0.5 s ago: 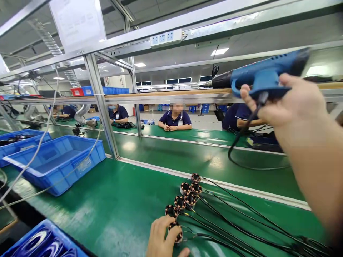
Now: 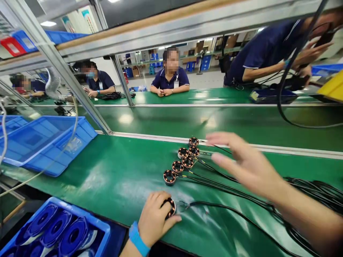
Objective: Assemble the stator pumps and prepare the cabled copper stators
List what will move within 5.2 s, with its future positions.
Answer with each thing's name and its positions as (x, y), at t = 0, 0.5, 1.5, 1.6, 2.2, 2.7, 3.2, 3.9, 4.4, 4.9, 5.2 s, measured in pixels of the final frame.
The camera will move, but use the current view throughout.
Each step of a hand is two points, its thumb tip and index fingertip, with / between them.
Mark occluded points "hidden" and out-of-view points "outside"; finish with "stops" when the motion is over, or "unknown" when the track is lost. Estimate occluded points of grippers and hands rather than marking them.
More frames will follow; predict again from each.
copper stator with black cable: (168, 207) (164, 215) stops
left hand: (181, 217)/(173, 209) (174, 183)/(177, 182) (183, 173)/(185, 170) (183, 173)/(185, 170) (193, 168)/(194, 165) (183, 167)/(190, 171) (188, 163)/(192, 165) (182, 157)/(189, 161) (195, 154)/(199, 152) (194, 152)/(202, 157) (197, 151)/(202, 154)
right hand: (215, 150)/(208, 141) (182, 178)/(178, 186) (192, 168)/(188, 174) (191, 168)/(188, 175) (208, 154)/(205, 155) (197, 165)/(195, 171) (202, 160)/(200, 166) (198, 155)/(198, 160) (210, 148)/(206, 149) (208, 149)/(208, 153) (210, 148)/(209, 153)

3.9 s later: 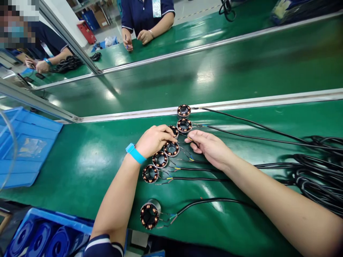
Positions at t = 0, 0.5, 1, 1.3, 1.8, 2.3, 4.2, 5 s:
copper stator with black cable: (151, 173) (151, 173) (151, 173) (151, 173) (151, 173) (151, 173) (151, 173) (169, 152)
copper stator with black cable: (160, 159) (160, 159) (160, 159) (160, 159) (160, 159) (160, 159) (160, 159) (177, 140)
copper stator with black cable: (171, 148) (171, 148) (171, 148) (171, 148) (171, 148) (171, 148) (171, 148) (181, 132)
left hand: (167, 138)/(177, 142) (183, 133)/(188, 129) (183, 128)/(194, 132) (186, 127)/(193, 129) (183, 115)/(191, 117) (184, 115)/(192, 112) (152, 172)/(146, 147) (170, 158)/(173, 135)
right hand: (187, 134)/(188, 137) (204, 121)/(199, 122) (201, 121)/(201, 126) (204, 120)/(203, 125) (195, 106)/(193, 114) (214, 97)/(208, 102) (323, 205)/outside unknown

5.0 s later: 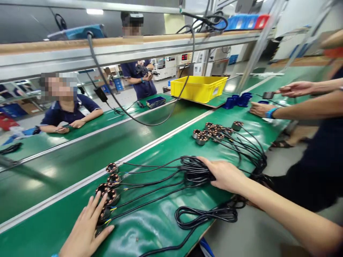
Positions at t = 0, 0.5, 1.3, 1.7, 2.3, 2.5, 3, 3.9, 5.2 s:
copper stator with black cable: (103, 215) (133, 192) (186, 154) (199, 144) (206, 133) stops
copper stator with black cable: (110, 198) (140, 179) (194, 148) (205, 142) (212, 129) stops
copper stator with black cable: (114, 180) (147, 167) hidden hidden hidden hidden hidden hidden hidden
copper stator with black cable: (112, 168) (140, 161) hidden hidden hidden hidden hidden hidden hidden
left hand: (110, 222)/(107, 195) (147, 205)/(140, 174) (190, 170)/(191, 146) (198, 158)/(193, 143) (217, 144)/(221, 128) (215, 142)/(219, 128) (208, 139)/(216, 128) (209, 140)/(216, 128) (214, 144)/(224, 131)

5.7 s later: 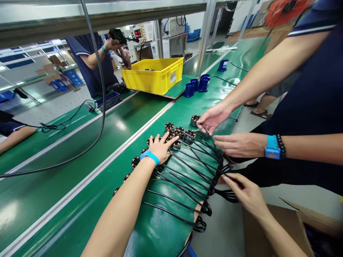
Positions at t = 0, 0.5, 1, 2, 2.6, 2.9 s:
right hand: (225, 181)/(222, 179) (218, 184)/(220, 185) (224, 182)/(221, 176) unknown

